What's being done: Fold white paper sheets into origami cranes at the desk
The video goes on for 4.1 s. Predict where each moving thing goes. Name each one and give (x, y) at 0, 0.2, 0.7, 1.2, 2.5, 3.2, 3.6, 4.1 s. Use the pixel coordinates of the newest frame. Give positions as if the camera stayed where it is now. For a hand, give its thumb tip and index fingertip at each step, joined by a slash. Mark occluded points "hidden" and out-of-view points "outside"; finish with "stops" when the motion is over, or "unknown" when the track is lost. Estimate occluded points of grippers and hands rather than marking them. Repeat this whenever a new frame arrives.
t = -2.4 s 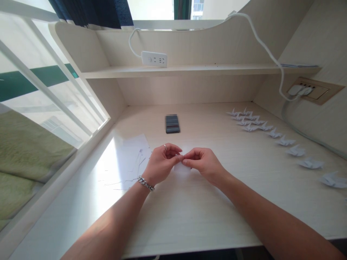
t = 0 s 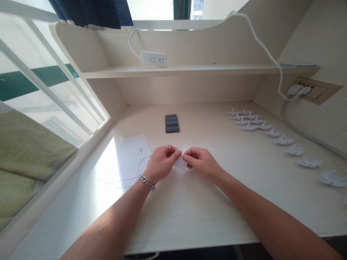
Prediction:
small folded white origami paper: (181, 162) (181, 162) (177, 155) (180, 159) (188, 168) (182, 162) (181, 162) (183, 164)
left hand: (181, 151)/(179, 157) (183, 152)/(181, 157) (174, 145)/(172, 150) (182, 149)/(179, 154) (184, 161)/(184, 165) (182, 153)/(179, 160) (178, 151)/(175, 158) (181, 157)/(180, 163)
right hand: (184, 157)/(185, 161) (184, 157)/(186, 162) (187, 161)/(187, 163) (185, 154)/(185, 159) (187, 160)/(188, 164) (185, 158)/(186, 162) (189, 161)/(188, 164) (185, 159)/(186, 164)

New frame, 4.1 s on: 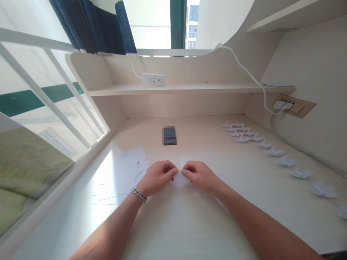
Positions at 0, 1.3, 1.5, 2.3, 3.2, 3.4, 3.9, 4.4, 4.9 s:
small folded white origami paper: (180, 177) (180, 174) (180, 175) (178, 163) (180, 170) (180, 170) (179, 169) (180, 172) (180, 172)
left hand: (179, 170)/(178, 176) (172, 156)/(170, 163) (181, 165)/(179, 169) (182, 163)/(180, 166) (184, 171)/(182, 171) (184, 171)/(182, 172) (184, 169)/(182, 167) stops
right hand: (183, 172)/(183, 177) (181, 171)/(183, 175) (182, 169)/(184, 174) (181, 166)/(182, 172) (183, 169)/(185, 168) (182, 168)/(185, 168) (182, 166)/(185, 167) stops

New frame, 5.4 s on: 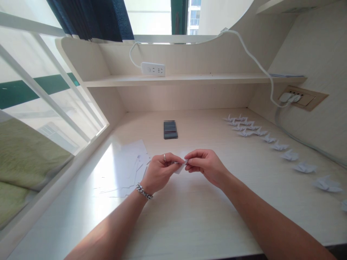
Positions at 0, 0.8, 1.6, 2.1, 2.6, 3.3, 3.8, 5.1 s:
left hand: (182, 162)/(184, 164) (182, 163)/(184, 164) (184, 163)/(184, 165) (185, 165)/(185, 164) (180, 155)/(181, 158) (186, 167)/(183, 159) (184, 161)/(180, 155) (180, 160)/(175, 153)

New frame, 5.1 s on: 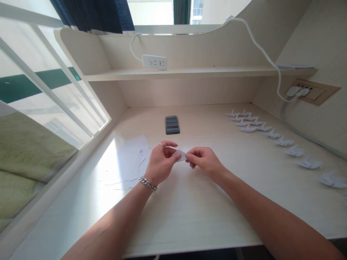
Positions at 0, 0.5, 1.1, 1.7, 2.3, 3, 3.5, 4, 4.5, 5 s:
small folded white origami paper: (181, 155) (181, 154) (181, 155) (183, 158) (181, 154) (182, 157) (173, 151) (181, 155) (185, 157) (188, 162)
left hand: (182, 154)/(176, 147) (180, 152)/(174, 146) (181, 153)/(175, 147) (185, 154)/(183, 158) (182, 152)/(181, 155) (182, 154)/(181, 157) (174, 147)/(172, 151) (180, 150)/(178, 154) (186, 154)/(185, 157) (181, 161)/(183, 165)
right hand: (184, 155)/(186, 160) (186, 151)/(187, 158) (184, 153)/(185, 160) (184, 156)/(186, 162) (186, 154)/(187, 160) (186, 156)/(185, 159) (191, 158)/(191, 161) (191, 157)/(188, 159) (189, 150)/(188, 154) (193, 152)/(193, 155)

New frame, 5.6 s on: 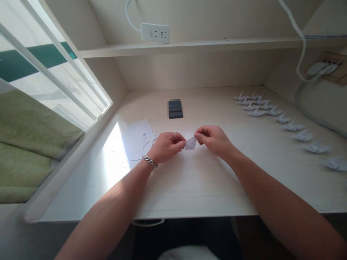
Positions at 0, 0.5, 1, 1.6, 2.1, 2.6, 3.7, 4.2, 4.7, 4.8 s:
small folded white origami paper: (190, 144) (188, 145) (188, 142) (187, 144) (186, 140) (189, 136) (188, 133) (188, 136) (189, 139) (189, 139)
left hand: (183, 144)/(185, 148) (187, 142)/(188, 146) (186, 138)/(186, 141) (187, 142)/(186, 145) (187, 138)/(184, 142) (188, 139)/(190, 133) (188, 135)/(186, 139) (187, 137)/(185, 140) (190, 137)/(188, 138) (190, 137)/(188, 137)
right hand: (195, 135)/(195, 138) (193, 136)/(192, 140) (193, 134)/(193, 137) (190, 141)/(189, 142) (193, 134)/(191, 137) (193, 128)/(195, 127) (194, 127)/(190, 133) (189, 131)/(190, 135) (192, 133)/(191, 137) (192, 134)/(190, 137)

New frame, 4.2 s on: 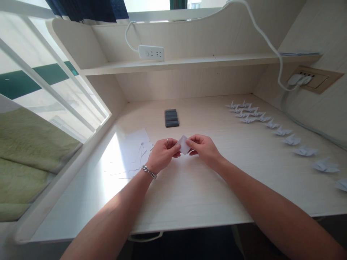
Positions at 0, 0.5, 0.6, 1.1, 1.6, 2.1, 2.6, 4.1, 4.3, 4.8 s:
right hand: (184, 140)/(186, 144) (188, 142)/(187, 145) (188, 142)/(186, 146) (183, 145)/(181, 144) stops

